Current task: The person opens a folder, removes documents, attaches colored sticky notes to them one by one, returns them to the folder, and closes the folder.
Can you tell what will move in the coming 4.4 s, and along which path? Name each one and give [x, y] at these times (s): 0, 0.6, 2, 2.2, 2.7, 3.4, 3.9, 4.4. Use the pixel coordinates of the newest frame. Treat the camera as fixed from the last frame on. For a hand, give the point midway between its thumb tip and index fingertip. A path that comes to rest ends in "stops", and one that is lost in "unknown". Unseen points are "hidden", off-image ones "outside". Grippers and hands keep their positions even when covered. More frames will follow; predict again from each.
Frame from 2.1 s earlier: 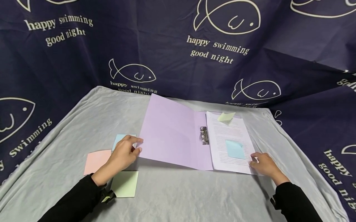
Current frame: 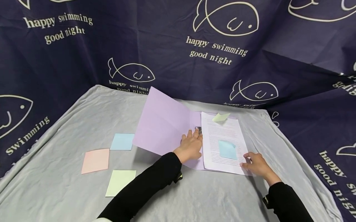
left hand: [200, 145] [199, 136] [200, 143] [199, 146] [201, 154] [200, 163] [200, 160] [203, 153]

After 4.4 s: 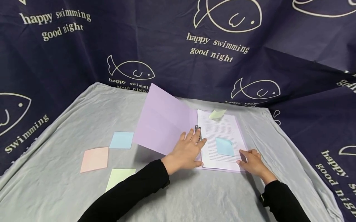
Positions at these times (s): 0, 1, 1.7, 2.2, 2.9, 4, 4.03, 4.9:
purple clip folder: [191, 132] [192, 133] [192, 133] [190, 133] [183, 132] [185, 132] [186, 132] [196, 132]
stack of printed documents with sticky notes: [220, 139] [220, 139] [220, 139] [218, 139] [211, 138] stops
left hand: [203, 152] [138, 121] [138, 124] [134, 122] [127, 120] [137, 116] [140, 117] [173, 136]
right hand: [240, 158] [240, 157] [240, 157] [237, 157] [230, 157] [231, 158] stops

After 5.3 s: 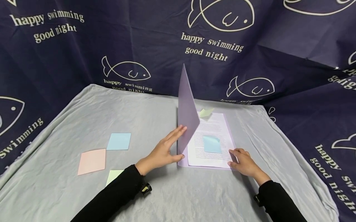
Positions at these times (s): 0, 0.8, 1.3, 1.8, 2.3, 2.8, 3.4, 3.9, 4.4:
purple clip folder: [195, 128] [208, 125] [210, 129] [211, 132] [209, 134] [207, 135] [205, 137] stops
left hand: [182, 144] [188, 153] [188, 157] [187, 159] [188, 161] [187, 163] [188, 165] unknown
right hand: [230, 158] [230, 158] [230, 162] [240, 149] [239, 131] [222, 147] [219, 155] stops

